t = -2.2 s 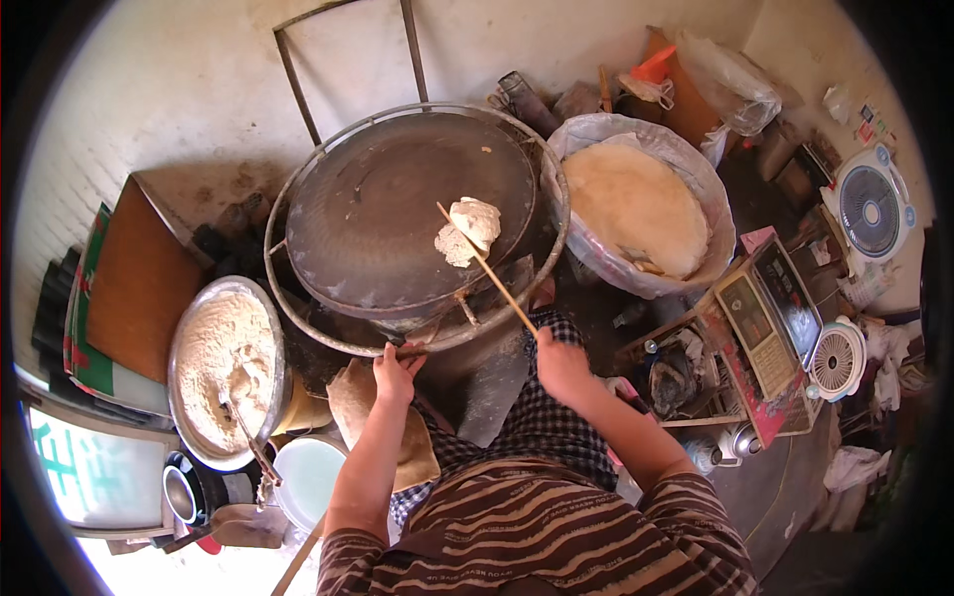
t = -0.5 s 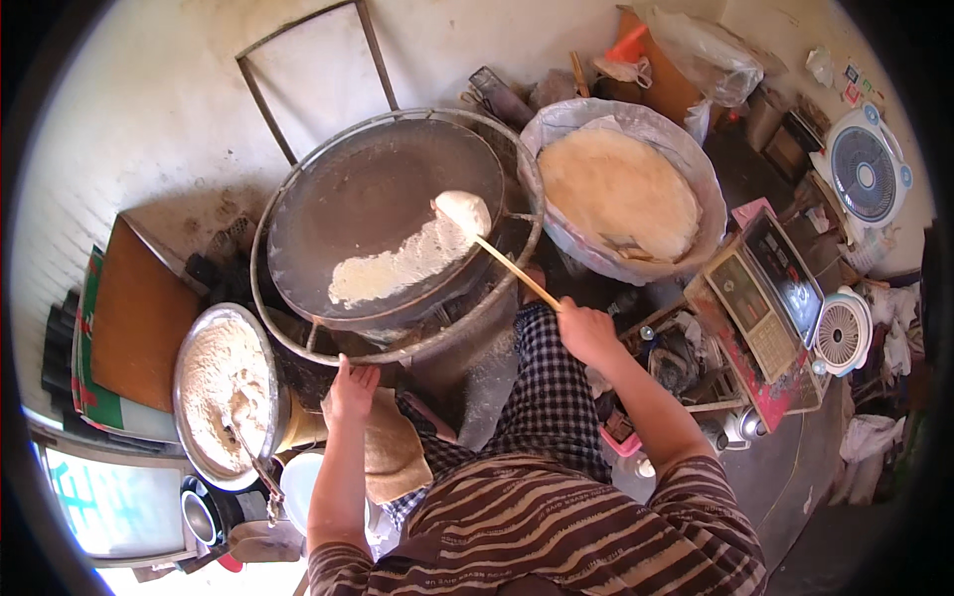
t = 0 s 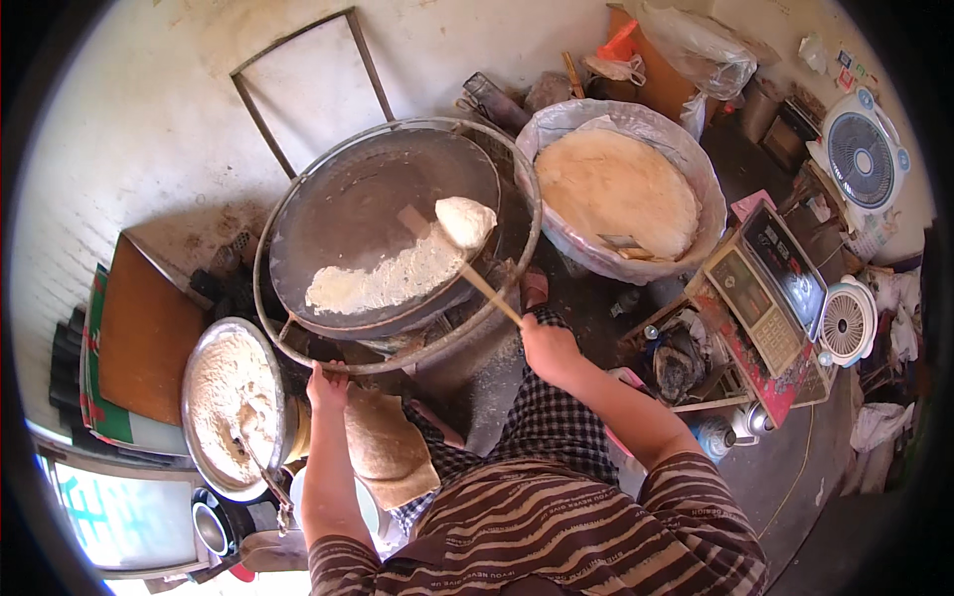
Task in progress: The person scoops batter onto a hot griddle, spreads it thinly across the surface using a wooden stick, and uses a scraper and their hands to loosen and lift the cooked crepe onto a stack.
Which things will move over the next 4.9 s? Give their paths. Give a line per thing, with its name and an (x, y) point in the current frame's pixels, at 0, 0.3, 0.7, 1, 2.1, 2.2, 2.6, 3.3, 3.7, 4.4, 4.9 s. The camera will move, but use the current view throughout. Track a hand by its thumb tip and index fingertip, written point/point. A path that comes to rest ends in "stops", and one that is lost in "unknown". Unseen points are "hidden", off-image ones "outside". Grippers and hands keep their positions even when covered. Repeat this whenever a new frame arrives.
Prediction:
wooden spreading stick with rag-wrapped handle: (471, 276) (495, 258) (493, 257) (493, 273) (459, 288) (503, 265) (495, 257) (482, 266) (451, 281) (477, 271) (468, 301)
left hand: (313, 362)/(325, 363) (344, 359)/(357, 360) (312, 357)/(322, 358) (335, 359)/(351, 358) (330, 360)/(341, 361) (320, 358)/(330, 359) (351, 363)/(364, 364) (343, 362)/(355, 364) (314, 364)/(325, 364) (315, 362)/(324, 363) (337, 364)/(347, 369)
right hand: (534, 339)/(536, 333) (555, 311)/(558, 307) (555, 310)/(560, 308) (561, 325)/(566, 320) (548, 325)/(552, 320) (562, 319)/(565, 315) (554, 322)/(558, 316) (544, 330)/(548, 328) (522, 343)/(525, 340) (533, 343)/(539, 340) (553, 345)/(557, 338)

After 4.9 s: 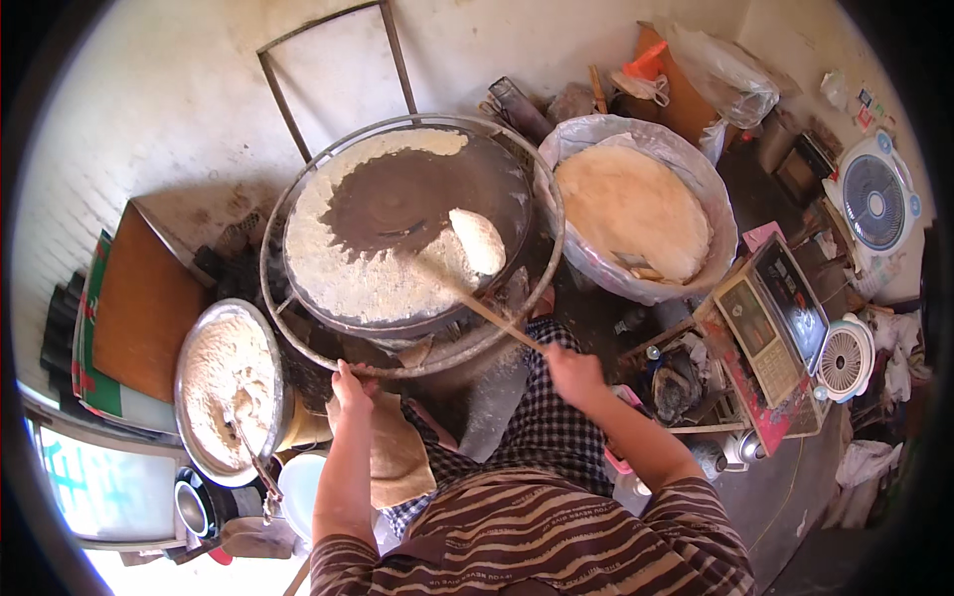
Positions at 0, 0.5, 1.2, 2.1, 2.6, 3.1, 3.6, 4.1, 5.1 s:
wooden spreading stick with rag-wrapped handle: (479, 307) (517, 289) (464, 314) (501, 277) (498, 282) (479, 289) (467, 287) (477, 261) (497, 247)
lump of pale dough: (479, 241) (480, 242) (478, 244) (475, 239) (452, 238) (445, 227) (447, 222) (443, 214) (446, 206)
left hand: (339, 360)/(349, 365) (346, 361)/(361, 364) (328, 358)/(343, 360) (349, 362)/(364, 365) (319, 357)/(329, 360) (333, 365)/(344, 366) (322, 364)/(335, 364) (325, 364)/(338, 366) (315, 356)/(333, 360)
right hand: (560, 357)/(565, 351) (572, 346)/(576, 341) (547, 355)/(551, 350) (560, 338)/(565, 335) (568, 334)/(577, 332) (549, 335)/(553, 331) (542, 335)/(543, 325) (553, 308)/(556, 303) (553, 294)/(555, 290)

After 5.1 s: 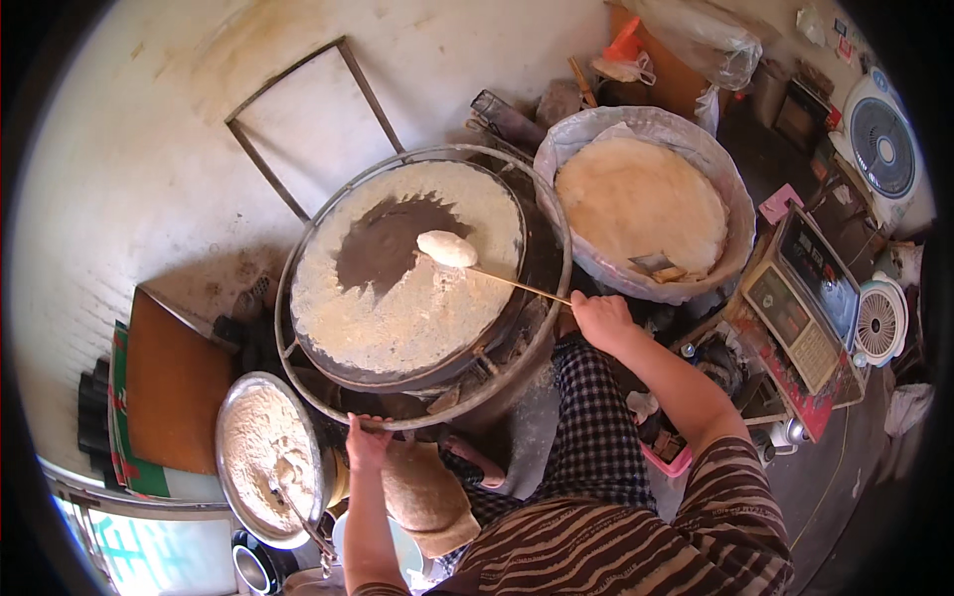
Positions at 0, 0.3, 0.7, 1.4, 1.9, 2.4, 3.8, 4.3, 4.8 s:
wooden spreading stick with rag-wrapped handle: (508, 282) (463, 336) (448, 336) (500, 280) (484, 291) (453, 341) (495, 283) (464, 313) (480, 292)
lump of pale dough: (447, 249) (442, 258) (445, 250) (450, 245) (453, 247) (440, 261) (441, 252) (414, 272) (412, 265)
left hand: (346, 415)/(365, 417) (350, 422)/(370, 415) (371, 422)/(384, 418) (397, 418)/(416, 412) (346, 417)/(345, 423) (422, 397)/(385, 382) (401, 416)/(415, 416) (352, 415)/(360, 418) (391, 414)/(400, 415)
right hand: (573, 321)/(575, 315) (554, 357)/(556, 348) (539, 349)/(540, 343) (568, 327)/(572, 322) (547, 347)/(550, 341) (546, 357)/(548, 351) (564, 333)/(569, 329) (542, 347)/(545, 341) (563, 320)/(566, 312)

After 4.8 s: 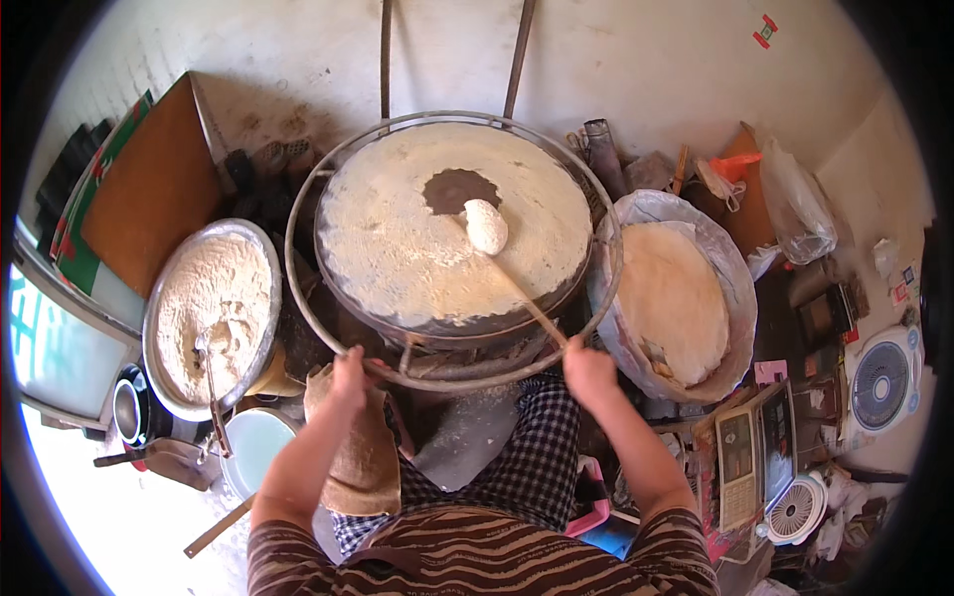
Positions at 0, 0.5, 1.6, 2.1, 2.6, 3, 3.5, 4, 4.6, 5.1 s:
wooden spreading stick with rag-wrapped handle: (513, 286) (502, 265) (489, 277) (466, 296) (535, 247) (477, 302) (460, 302) (420, 354) (505, 343) (470, 331)
metal ladle: (213, 399) (213, 399) (204, 382) (204, 391) (376, 236) (438, 256) (242, 283) (237, 382) stops
lump of pale dough: (486, 226) (486, 208) (483, 215) (474, 214) (482, 201) (424, 215) (234, 226) hidden hidden hidden
left hand: (357, 346)/(363, 351) (424, 354)/(396, 314) (217, 433)/(198, 410) (219, 411)/(212, 405) (353, 298)/(358, 280) (469, 293)/(462, 285) (250, 313)/(256, 302) (289, 395)/(308, 390) (328, 330)/(337, 336) (426, 419)/(426, 416)
right hand: (570, 354)/(575, 349) (546, 340)/(551, 340) (529, 353)/(533, 351) (526, 354)/(531, 353) (543, 319)/(550, 319) (504, 361)/(511, 364) (506, 368)/(514, 365) (484, 414)/(489, 409) (549, 423)/(554, 384) (505, 411)/(511, 373)

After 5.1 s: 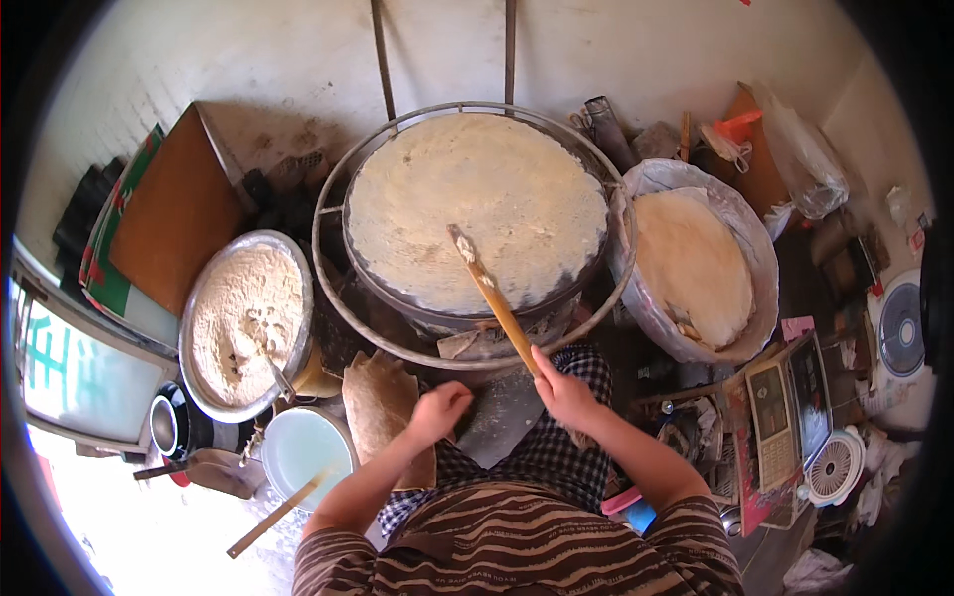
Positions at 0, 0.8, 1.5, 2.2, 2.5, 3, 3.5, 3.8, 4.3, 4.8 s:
wooden spreading stick with rag-wrapped handle: (499, 305) (569, 251) (515, 286) (517, 262) (361, 431) (308, 437) (321, 428) (329, 422) (343, 411) (343, 411)
long flat wooden slat: (274, 516) (274, 516) (274, 516) (274, 516) (274, 516) (281, 451) (391, 417) (423, 303) (566, 258) (473, 271)
right hand: (539, 381)/(542, 343) (589, 323)/(576, 283) (551, 379)/(536, 329) (550, 341)/(526, 297) (456, 448)/(416, 424) (318, 461)/(294, 421) (505, 413)/(509, 402) (500, 394)/(490, 362) (608, 391)/(610, 354) (516, 398)/(511, 368)

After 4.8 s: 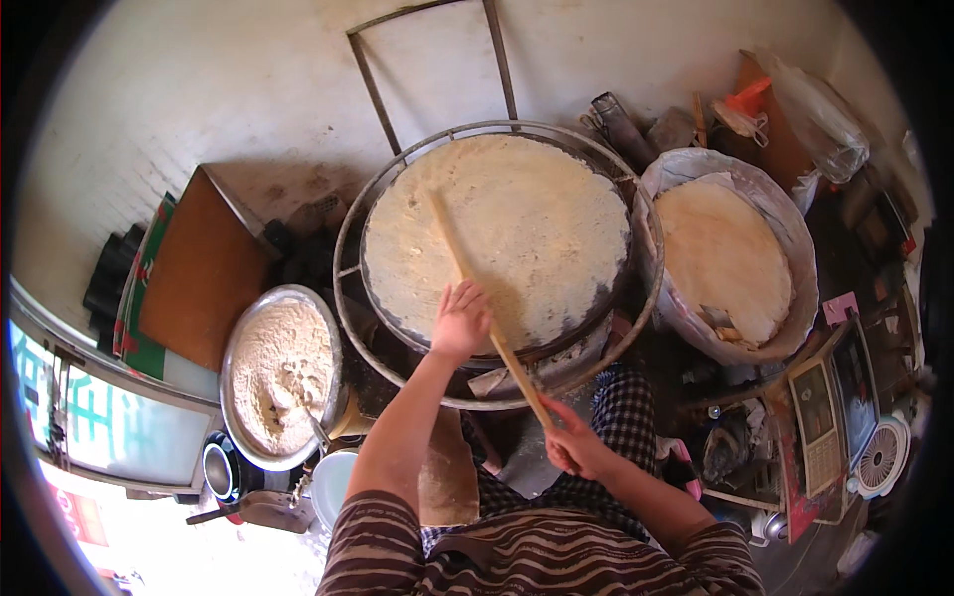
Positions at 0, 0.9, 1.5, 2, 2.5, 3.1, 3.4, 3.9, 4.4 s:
long flat wooden slat: (487, 316) (586, 294) (507, 367) (593, 352) (469, 363) (493, 293) (463, 344) (468, 280) (545, 337)
left hand: (488, 315)/(487, 296) (582, 301)/(581, 277) (518, 388)/(511, 353) (594, 369)/(601, 348) (463, 354)/(463, 334) (493, 288)/(491, 273) (468, 346)/(458, 322) (470, 279)/(466, 263) (551, 382)/(557, 350)
right hand: (549, 433)/(543, 401) (623, 422)/(629, 384) (605, 474)/(600, 441) (628, 503)/(633, 463) (546, 468)/(538, 431) (549, 400)/(543, 372) (554, 435)/(545, 401) (522, 371)/(518, 345) (630, 469)/(626, 438)

